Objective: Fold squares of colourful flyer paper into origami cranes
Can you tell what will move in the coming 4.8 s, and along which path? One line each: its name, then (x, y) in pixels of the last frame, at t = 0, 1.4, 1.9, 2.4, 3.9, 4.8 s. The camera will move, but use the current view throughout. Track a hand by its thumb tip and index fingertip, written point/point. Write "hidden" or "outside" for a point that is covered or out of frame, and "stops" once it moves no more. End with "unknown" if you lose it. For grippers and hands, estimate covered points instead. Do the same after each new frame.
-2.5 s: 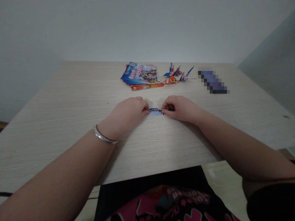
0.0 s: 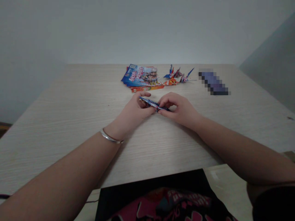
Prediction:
partly folded blue flyer-paper crane: (155, 106) (160, 115) (160, 115) (159, 115) stops
left hand: (155, 108)/(152, 96) (156, 113)/(153, 115) (153, 113)/(157, 111) (154, 113)/(155, 114) (151, 112)/(153, 115) (147, 113)/(144, 113)
right hand: (158, 111)/(160, 109) (161, 112)/(164, 116) (162, 112)/(163, 113) (161, 113)/(161, 113) stops

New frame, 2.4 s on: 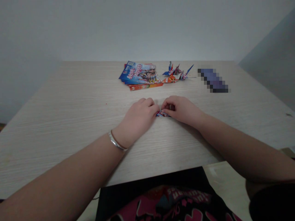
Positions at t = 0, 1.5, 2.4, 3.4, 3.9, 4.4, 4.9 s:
left hand: (155, 112)/(156, 113) (152, 111)/(154, 114) (148, 112)/(145, 111) (141, 113)/(141, 107) (140, 105)/(142, 106) (152, 111)/(156, 100) (155, 112)/(158, 111)
right hand: (163, 111)/(163, 112) (163, 112)/(162, 113) (163, 114)/(162, 114) (163, 115)/(162, 115) (163, 115)/(161, 115) (166, 112)/(164, 113) (171, 111)/(170, 112)

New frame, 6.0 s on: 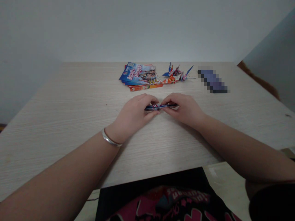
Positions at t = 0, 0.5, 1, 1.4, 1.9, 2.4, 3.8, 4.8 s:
partly folded blue flyer-paper crane: (159, 107) (157, 106) (156, 107) (157, 107) (157, 102) (159, 103) (159, 114) (158, 104)
left hand: (156, 110)/(156, 105) (153, 109)/(152, 105) (154, 111)/(153, 104) (155, 113)/(158, 104) (154, 105)/(151, 91) (153, 104)/(149, 90) (155, 113)/(157, 114) (155, 118)/(157, 104)
right hand: (163, 108)/(161, 107) (161, 107)/(161, 107) (160, 106)/(161, 107) (164, 105)/(163, 107) (163, 105)/(159, 103) (158, 106)/(156, 99) (162, 112)/(161, 114) (163, 108)/(161, 109)

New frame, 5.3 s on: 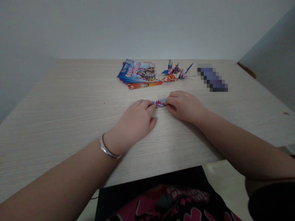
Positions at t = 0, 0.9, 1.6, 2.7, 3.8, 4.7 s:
partly folded blue flyer-paper crane: (159, 104) (161, 106) (159, 103) (159, 102) (160, 111) (160, 112)
left hand: (155, 117)/(156, 106) (152, 120)/(155, 115) (159, 124)/(156, 105) (158, 121)/(156, 105) (156, 118)/(157, 110) (157, 118)/(155, 113)
right hand: (167, 105)/(166, 106) (164, 106)/(169, 106) (164, 106)/(163, 104) (179, 96)/(176, 97) (166, 111)/(162, 112) (162, 113)/(162, 111)

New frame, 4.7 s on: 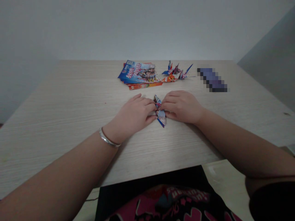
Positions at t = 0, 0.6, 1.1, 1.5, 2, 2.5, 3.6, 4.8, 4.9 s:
left hand: (157, 117)/(154, 112) (158, 114)/(155, 113) (156, 112)/(152, 114) (153, 112)/(153, 113) (154, 112)/(152, 113) (153, 110)/(151, 107) (152, 110)/(155, 108) (155, 113)/(157, 107) (156, 113)/(158, 108)
right hand: (162, 111)/(161, 110) (163, 111)/(163, 112) (162, 110)/(161, 111) (161, 111)/(161, 110) (161, 110)/(161, 110) (157, 106)/(160, 107) (160, 103)/(162, 105) (159, 107)/(160, 102) (159, 107)/(160, 102)

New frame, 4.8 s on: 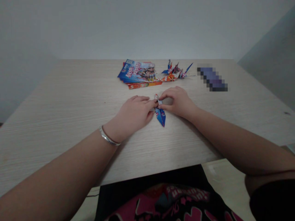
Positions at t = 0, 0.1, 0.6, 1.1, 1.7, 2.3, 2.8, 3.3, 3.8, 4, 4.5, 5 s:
partly folded blue flyer-paper crane: (159, 110) (159, 111) (161, 111) (160, 110) (162, 107) (161, 101) (163, 107) (157, 110) (157, 108) (155, 107) (156, 104) (156, 103)
left hand: (154, 112)/(156, 106) (154, 112)/(157, 107) (156, 116)/(157, 109) (156, 116)/(158, 109) (153, 118)/(159, 108) (152, 108)/(156, 103) (152, 114)/(158, 105) (151, 116)/(154, 103) (151, 112)/(153, 111) (152, 113)/(151, 113) (153, 110)/(148, 114) (152, 108)/(148, 112)
right hand: (158, 106)/(159, 101) (158, 107)/(159, 101) (160, 105)/(159, 102) (160, 105)/(159, 99) (163, 102)/(159, 101) (165, 103)/(163, 102) (169, 104)/(161, 107) (160, 109)/(158, 109) (161, 109)/(160, 110) (162, 109)/(158, 109) (158, 107)/(158, 106) (157, 109)/(160, 109)

